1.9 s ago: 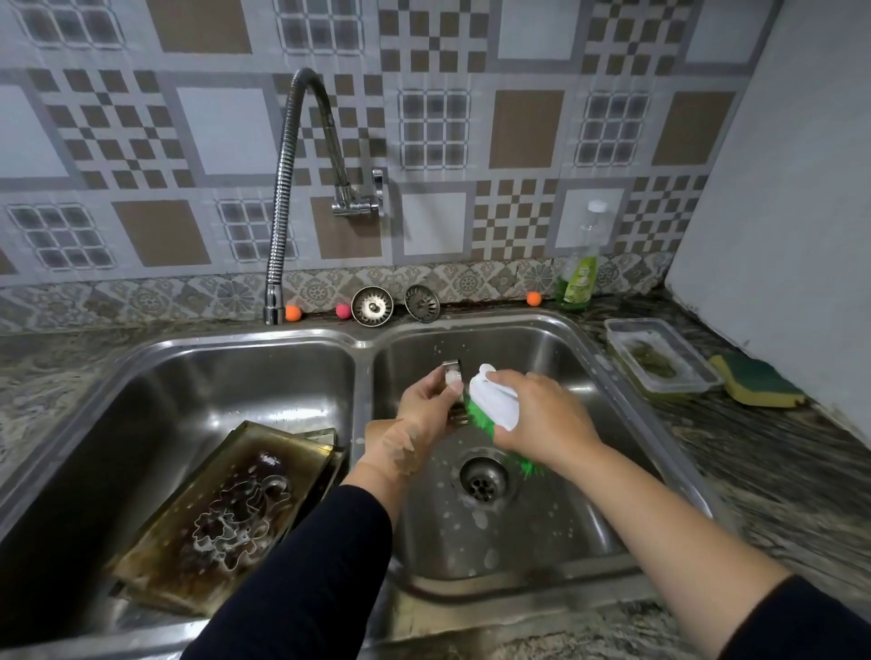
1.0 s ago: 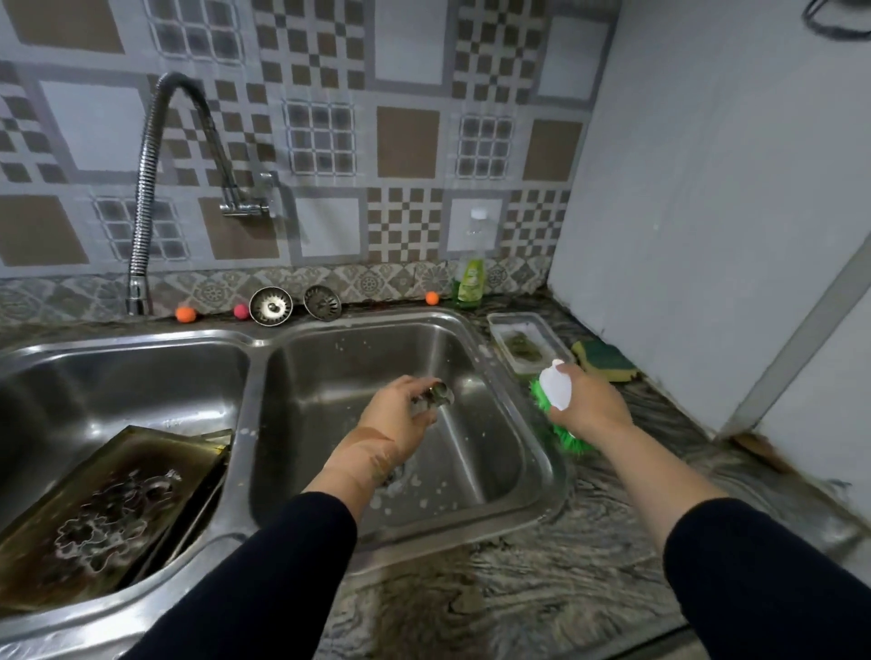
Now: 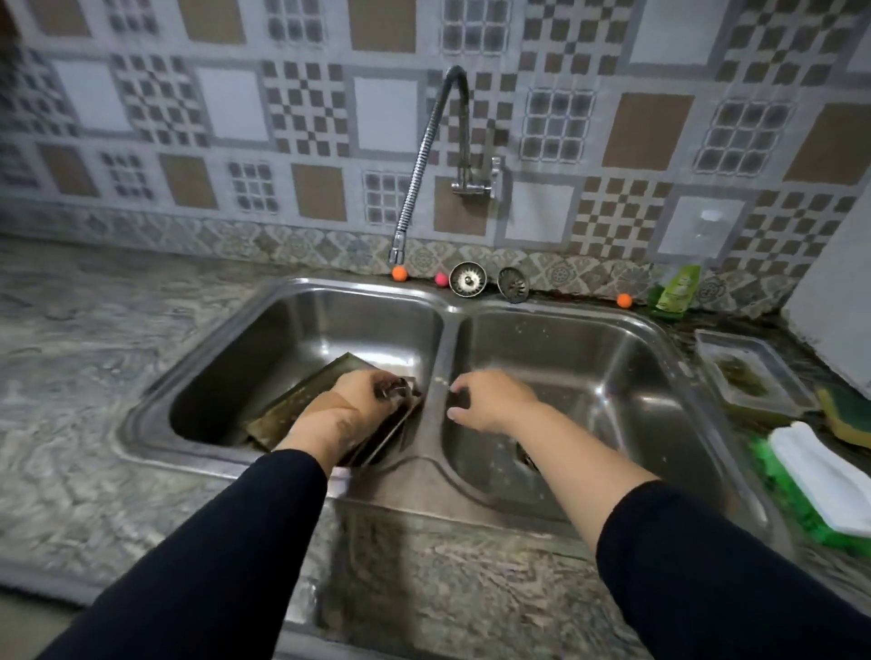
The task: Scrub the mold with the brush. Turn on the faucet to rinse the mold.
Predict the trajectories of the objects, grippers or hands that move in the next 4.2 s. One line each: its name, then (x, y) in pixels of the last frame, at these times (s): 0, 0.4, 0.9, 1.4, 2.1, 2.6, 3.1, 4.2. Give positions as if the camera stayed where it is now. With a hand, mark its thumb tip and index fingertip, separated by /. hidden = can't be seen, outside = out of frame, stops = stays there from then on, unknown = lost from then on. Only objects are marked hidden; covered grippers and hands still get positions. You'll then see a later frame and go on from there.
small metal cookie mold: (396, 389) (312, 385) (334, 389) hidden hidden hidden hidden (366, 390)
left hand: (403, 401)/(407, 387) (312, 392)/(316, 376) (334, 386)/(344, 377) (397, 195)/(412, 176) (405, 214)/(418, 167) (410, 213)/(417, 166) (398, 222)/(406, 195) (360, 388)/(373, 377)
right hand: (446, 407)/(449, 385) (390, 406)/(415, 359) (399, 411)/(417, 374) (433, 314)/(443, 307) (500, 175)/(497, 168) (496, 191)/(492, 186) (436, 265)/(435, 270) (365, 388)/(369, 385)

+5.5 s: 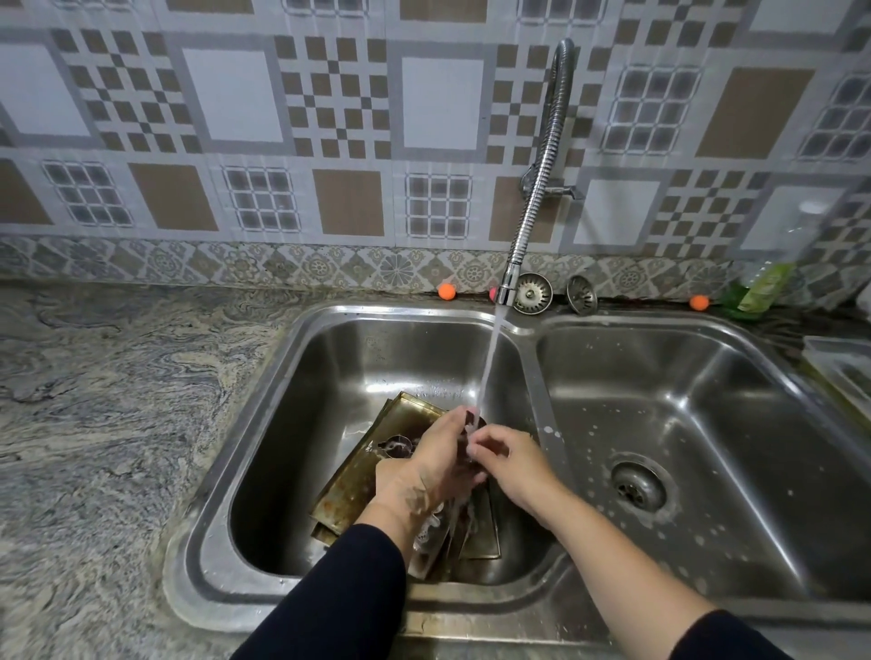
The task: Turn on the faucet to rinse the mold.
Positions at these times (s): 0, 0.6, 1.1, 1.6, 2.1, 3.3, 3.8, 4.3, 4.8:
small metal cookie mold: (470, 435) (471, 439) (561, 396) (663, 417) hidden (663, 428) stops
rounded metal cookie mold: hidden hidden hidden hidden hidden (444, 445) (469, 440) (464, 425) (540, 393)
left hand: (464, 413)/(485, 417) (464, 421)/(474, 404) (539, 410)/(539, 383) (565, 438)/(549, 395) (562, 438)/(548, 397) (440, 450)/(429, 435) (468, 426)/(488, 426) (444, 407)/(468, 405) (517, 398)/(535, 397)
right hand: (469, 443)/(463, 448) (466, 407)/(456, 410) (551, 371)/(559, 363) (648, 419)/(652, 420) (644, 423)/(647, 399) (445, 442)/(445, 459) (478, 444)/(471, 439) (469, 425)/(460, 408) (521, 417)/(529, 372)

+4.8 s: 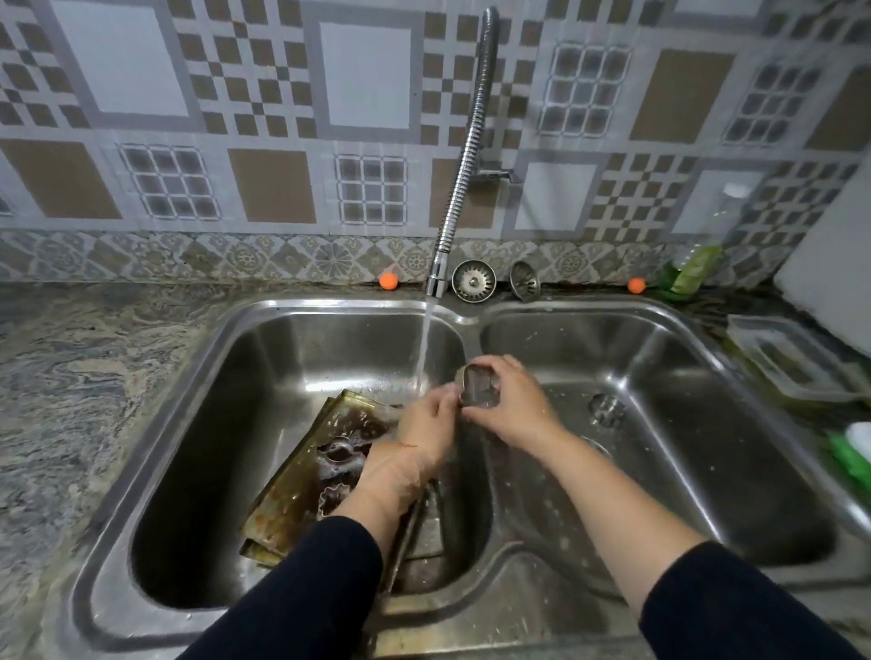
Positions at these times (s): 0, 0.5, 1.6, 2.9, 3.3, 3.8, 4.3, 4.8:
rounded metal cookie mold: (478, 386) (628, 419) (621, 428) stops
ridged metal cookie mold: hidden hidden (381, 489) (413, 439) (421, 438) (426, 443) (585, 397) (632, 427)
left hand: (455, 392)/(474, 389) (519, 440)/(496, 391) (378, 498)/(362, 475) (398, 409)/(423, 427) (400, 429)/(419, 422) (412, 429)/(425, 431) (513, 427)/(489, 383) (510, 435)/(490, 387)
right hand: (460, 411)/(468, 364) (615, 426)/(625, 416) (389, 498)/(376, 476) (418, 441)/(416, 438) (428, 446)/(425, 426) (410, 464)/(415, 419) (574, 414)/(584, 391) (630, 421)/(645, 426)

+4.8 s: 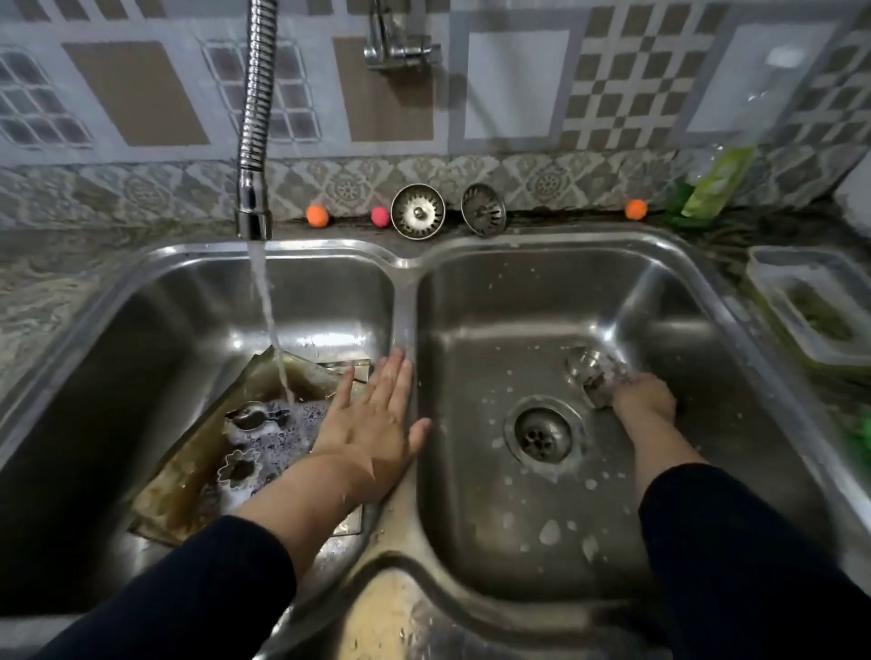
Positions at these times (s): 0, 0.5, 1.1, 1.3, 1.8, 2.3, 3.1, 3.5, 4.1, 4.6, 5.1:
flower-shaped metal cookie mold: (240, 471) (240, 471) (244, 481) (245, 472) (315, 431) (302, 426) (325, 404) (597, 432) (625, 436) (618, 444) (618, 444)
left hand: (425, 410)/(408, 350) (428, 412)/(410, 355) (235, 488)/(235, 443) (234, 488)/(243, 451) (308, 397)/(331, 410) (284, 404)/(316, 407) (298, 380)/(325, 408) (435, 413)/(418, 356) (433, 408)/(421, 352) (324, 445)/(337, 412) (236, 450)/(242, 403)
right hand: (609, 382)/(629, 387) (564, 392)/(571, 373) (243, 503)/(246, 460) (251, 484)/(250, 476) (301, 429)/(293, 421) (298, 416)/(302, 414) (300, 433)/(317, 378) (574, 427)/(596, 415) (621, 440)/(625, 412) (300, 434)/(316, 419) (274, 449)/(269, 415)

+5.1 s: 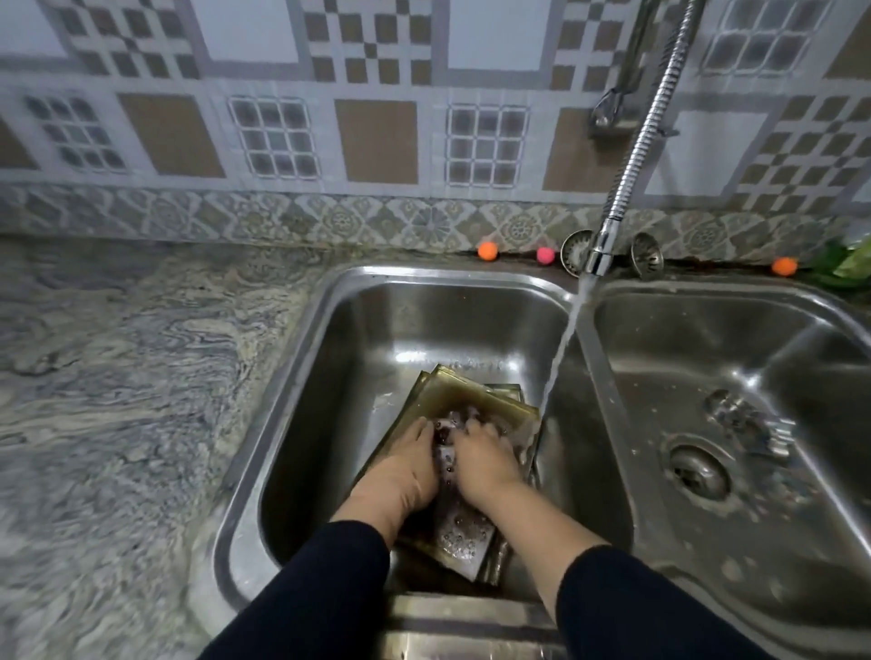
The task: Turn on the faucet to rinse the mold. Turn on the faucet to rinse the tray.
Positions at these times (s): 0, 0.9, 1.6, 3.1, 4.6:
leaf-shaped metal cookie mold: (448, 431) (496, 423) (525, 425) (799, 463) (805, 467)
left hand: (435, 458)/(429, 415) (487, 408)/(487, 389) (543, 443)/(534, 404) (642, 437)/(614, 381) (435, 457)/(414, 421)
right hand: (469, 460)/(453, 428) (522, 452)/(531, 452) (522, 401)/(520, 396) (793, 479)/(808, 482) (509, 444)/(518, 434)

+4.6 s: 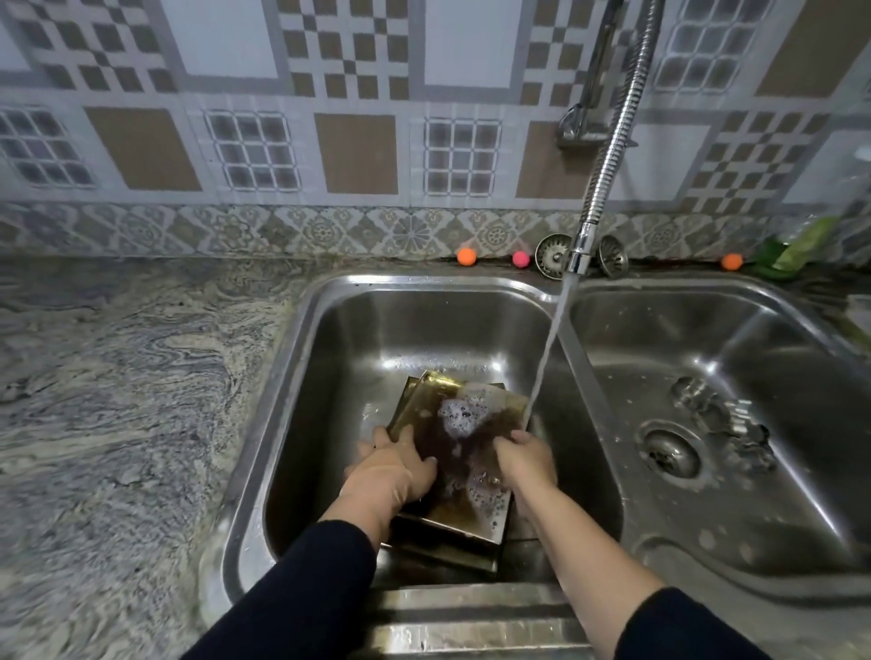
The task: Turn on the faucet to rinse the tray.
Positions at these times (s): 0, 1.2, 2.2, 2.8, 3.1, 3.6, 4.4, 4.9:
stained golden baking tray: (459, 456) (495, 407) (493, 386) (541, 374) (613, 313) (751, 299) (646, 452) (677, 458)
left hand: (431, 457)/(407, 423) (452, 353)/(385, 310) (572, 370)/(569, 322) (480, 360)/(456, 330) (622, 402)/(595, 319) (703, 305)/(693, 250) (630, 422)/(597, 372) (623, 418)/(596, 379)
right hand: (500, 438)/(508, 429) (555, 350)/(552, 324) (588, 300)/(580, 272) (658, 271)/(654, 242) (728, 228)/(702, 223) (749, 304)/(754, 285) (655, 457)/(682, 425) (621, 394)/(620, 365)

